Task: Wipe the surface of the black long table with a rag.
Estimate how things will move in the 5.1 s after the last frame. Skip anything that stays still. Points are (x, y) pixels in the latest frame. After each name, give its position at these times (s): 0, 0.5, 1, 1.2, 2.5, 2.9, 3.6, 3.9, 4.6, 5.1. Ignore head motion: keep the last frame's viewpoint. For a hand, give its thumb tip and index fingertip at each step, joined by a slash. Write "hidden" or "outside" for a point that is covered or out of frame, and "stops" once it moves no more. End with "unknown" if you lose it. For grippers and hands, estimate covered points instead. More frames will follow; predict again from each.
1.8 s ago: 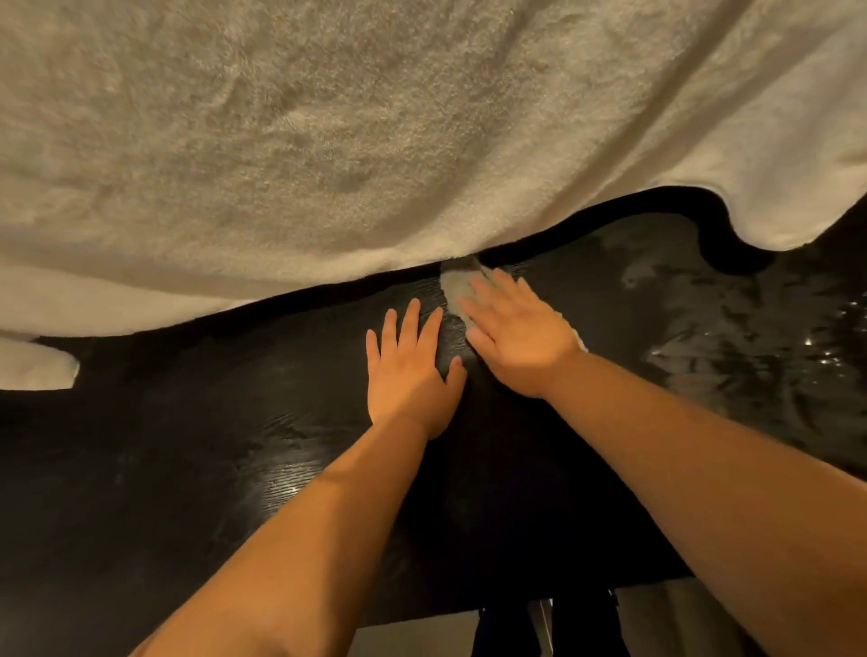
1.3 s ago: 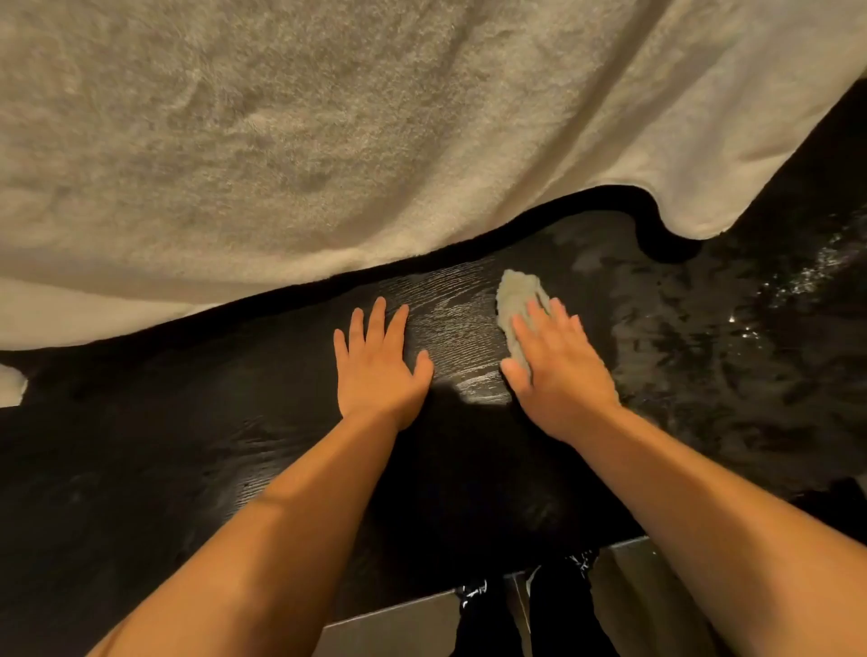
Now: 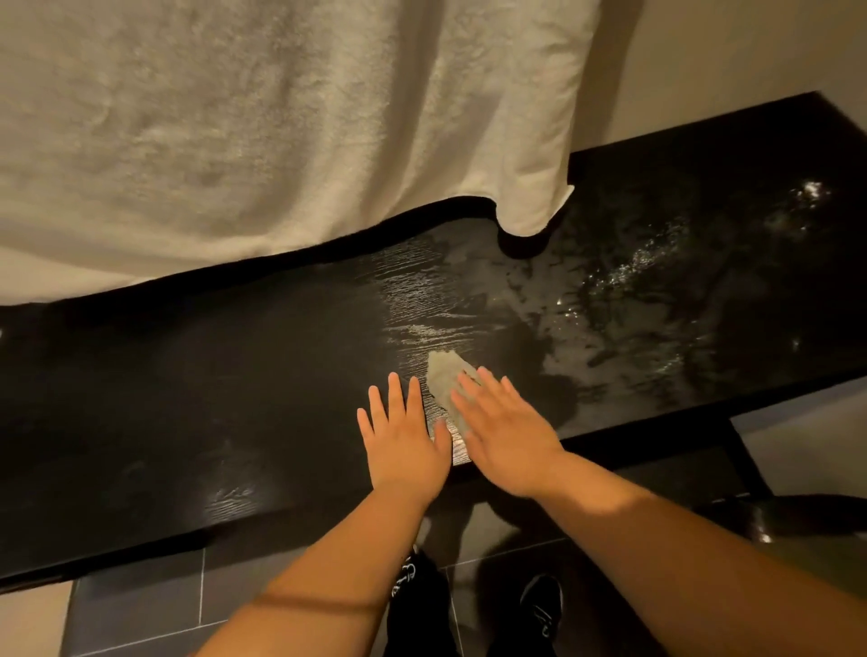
small grey rag: (448, 379) (463, 367) (546, 328) (511, 355) (589, 300) (575, 289) (522, 298) (506, 320) (543, 259) (557, 243)
left hand: (441, 418)/(411, 378) (440, 406)/(420, 366) (440, 406)/(420, 367) (440, 406)/(420, 367) (439, 407)/(419, 368) (438, 407)/(418, 368) (439, 406)/(419, 368) (438, 406)/(419, 368) (434, 329)/(418, 297) (433, 325)/(417, 291)
right hand: (466, 429)/(458, 391) (467, 427)/(466, 378) (537, 386)/(542, 339) (537, 408)/(523, 364) (579, 359)/(584, 319) (577, 344)/(579, 304) (523, 351)/(522, 310) (528, 364)/(516, 326) (529, 307)/(540, 273) (543, 292)/(556, 259)

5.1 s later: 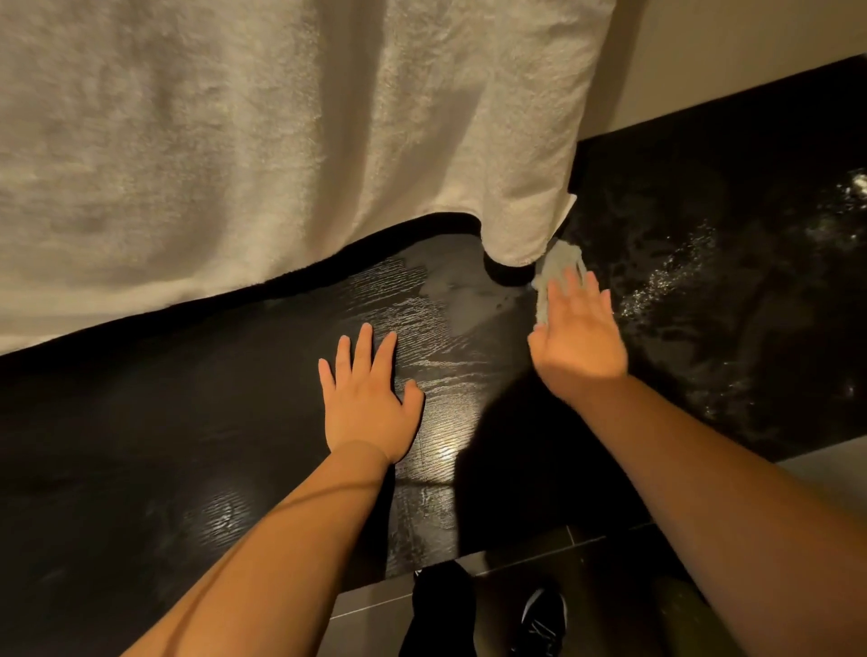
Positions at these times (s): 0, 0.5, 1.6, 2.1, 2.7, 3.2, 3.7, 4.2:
small grey rag: (558, 268) (513, 290) (440, 246) (425, 237) (398, 280) (462, 309) (514, 321) (559, 356)
left hand: (410, 379)/(389, 333) (409, 371)/(372, 326) (409, 371)/(373, 325) (410, 373)/(374, 325) (410, 371)/(375, 327) (410, 369)/(374, 325) (410, 370)/(375, 327) (407, 373)/(378, 336)
right hand: (542, 331)/(556, 285) (519, 323)/(524, 283) (434, 296)/(435, 255) (424, 284)/(422, 248) (412, 327)/(403, 291) (476, 365)/(469, 327) (525, 385)/(519, 343) (557, 423)/(558, 372)

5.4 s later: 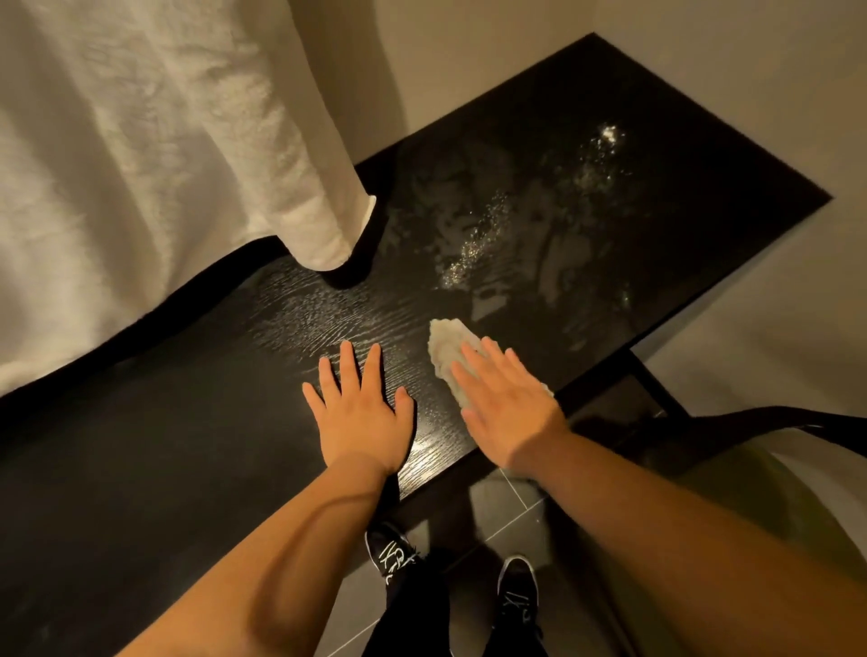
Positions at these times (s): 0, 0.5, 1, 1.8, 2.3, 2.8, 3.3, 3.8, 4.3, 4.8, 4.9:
small grey rag: (452, 347) (436, 339) (444, 316) (457, 265) (459, 246) (432, 286) (424, 273) (407, 265) (449, 255) (447, 281) (479, 241)
left hand: (400, 385)/(372, 346) (401, 385)/(372, 346) (401, 385)/(372, 345) (401, 386)/(372, 347) (400, 387)/(373, 348) (392, 342)/(372, 311) (399, 322)/(368, 291) (400, 323)/(368, 292) (399, 322)/(369, 292) (401, 317)/(379, 282) (403, 314)/(383, 280)
right hand: (470, 406)/(460, 364) (448, 399)/(438, 353) (454, 374)/(451, 331) (465, 308)/(466, 281) (460, 293)/(465, 262) (450, 331)/(444, 300) (452, 306)/(437, 281) (438, 297)/(418, 276) (480, 292)/(467, 272) (480, 326)/(461, 296) (502, 278)/(489, 251)

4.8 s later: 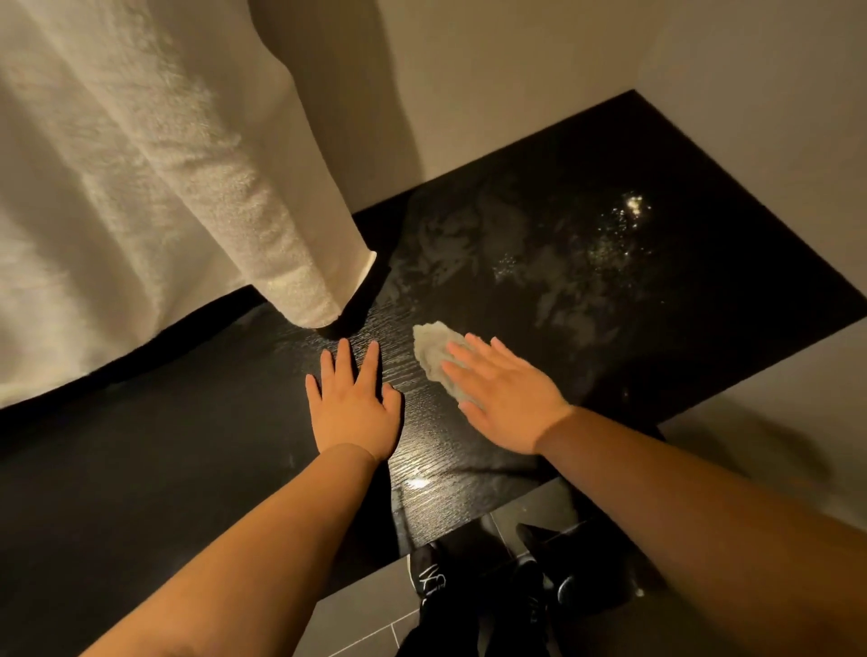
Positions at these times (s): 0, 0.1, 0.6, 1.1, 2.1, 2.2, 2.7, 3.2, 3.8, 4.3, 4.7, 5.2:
small grey rag: (438, 350) (478, 309) (482, 294) (448, 299) (437, 275) (454, 253) (422, 273) (400, 286) (392, 259) (438, 224) (425, 264) (423, 223)
left hand: (386, 381)/(370, 339) (388, 378)/(374, 338) (421, 350)/(397, 318) (422, 349)/(397, 316) (423, 349)/(399, 316) (423, 350)/(398, 317) (422, 352)/(396, 315) (402, 363)/(384, 330) (370, 366)/(347, 334) (370, 363)/(347, 330) (394, 347)/(377, 313) (419, 320)/(405, 281)
right hand: (465, 404)/(452, 365) (495, 353)/(487, 320) (489, 340)/(486, 305) (463, 342)/(455, 308) (467, 319)/(445, 293) (476, 292)/(463, 265) (445, 304)/(432, 279) (431, 321)/(414, 294) (403, 292)/(392, 267) (444, 266)/(444, 234) (452, 301)/(435, 271) (446, 257)/(431, 233)

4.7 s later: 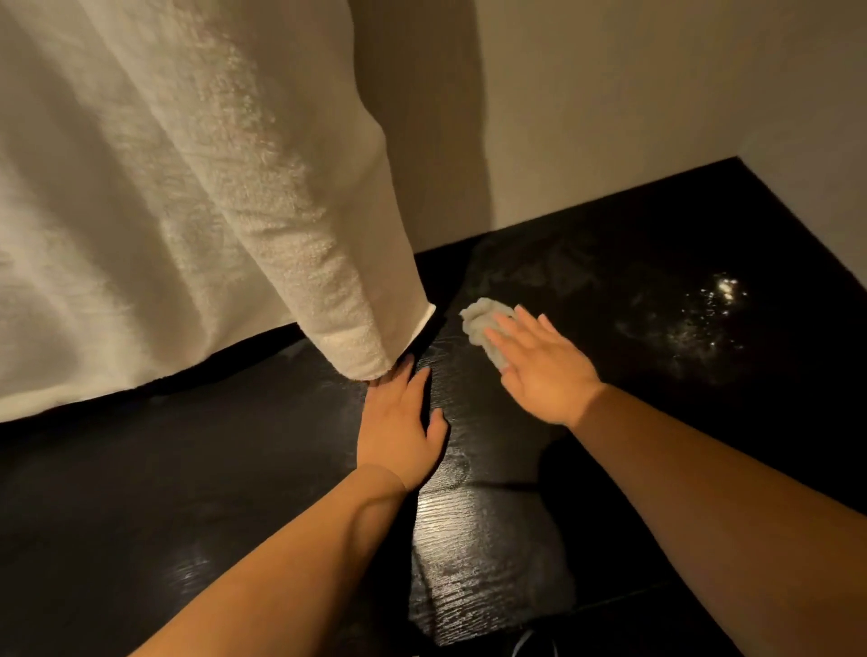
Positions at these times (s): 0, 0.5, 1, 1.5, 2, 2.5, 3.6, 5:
small grey rag: (484, 322) (487, 276) (481, 245) (541, 235) (569, 235) (578, 260) (700, 372) (704, 386)
left hand: (439, 409)/(425, 367) (470, 382)/(460, 336) (473, 382)/(460, 334) (473, 376)/(460, 331) (474, 376)/(459, 332) (474, 376)/(458, 333) (472, 374)/(460, 335) (639, 372)/(621, 320)
right hand: (509, 367)/(493, 330) (507, 317)/(494, 286) (491, 276)/(485, 241) (544, 276)/(544, 241) (566, 279)/(573, 242) (577, 305)/(583, 268) (698, 444)/(699, 396) (713, 464)/(699, 408)

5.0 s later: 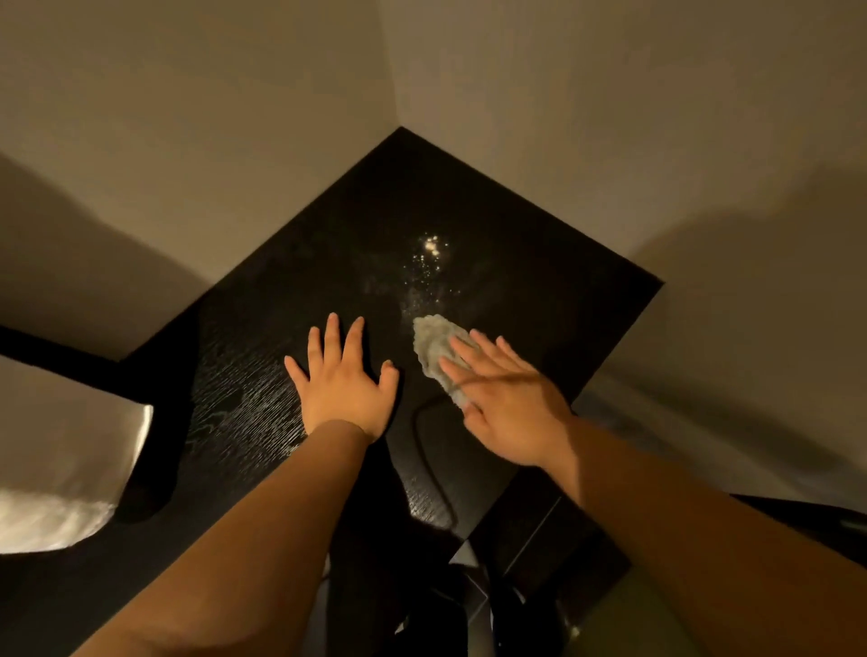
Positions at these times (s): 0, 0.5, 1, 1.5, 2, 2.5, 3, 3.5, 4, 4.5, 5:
small grey rag: (438, 344) (479, 306) (414, 325) (401, 310) (379, 311) (376, 297) (372, 293) (358, 291) (372, 302) (337, 287) (318, 281)
left hand: (387, 359)/(357, 318) (386, 358)/(357, 318) (388, 360)/(356, 318) (390, 363)/(358, 318) (391, 363)/(356, 319) (392, 363)/(357, 317) (394, 359)/(357, 317) (390, 361)/(355, 318) (381, 366)/(354, 320) (313, 333)/(283, 297) (313, 334)/(283, 299)
right hand: (471, 407)/(446, 363) (496, 371)/(488, 325) (439, 389)/(424, 343) (426, 369)/(409, 323) (412, 365)/(392, 327) (404, 346)/(385, 309) (394, 346)/(382, 309) (383, 331)/(370, 306) (400, 356)/(376, 311) (360, 342)/(349, 306) (340, 338)/(328, 304)

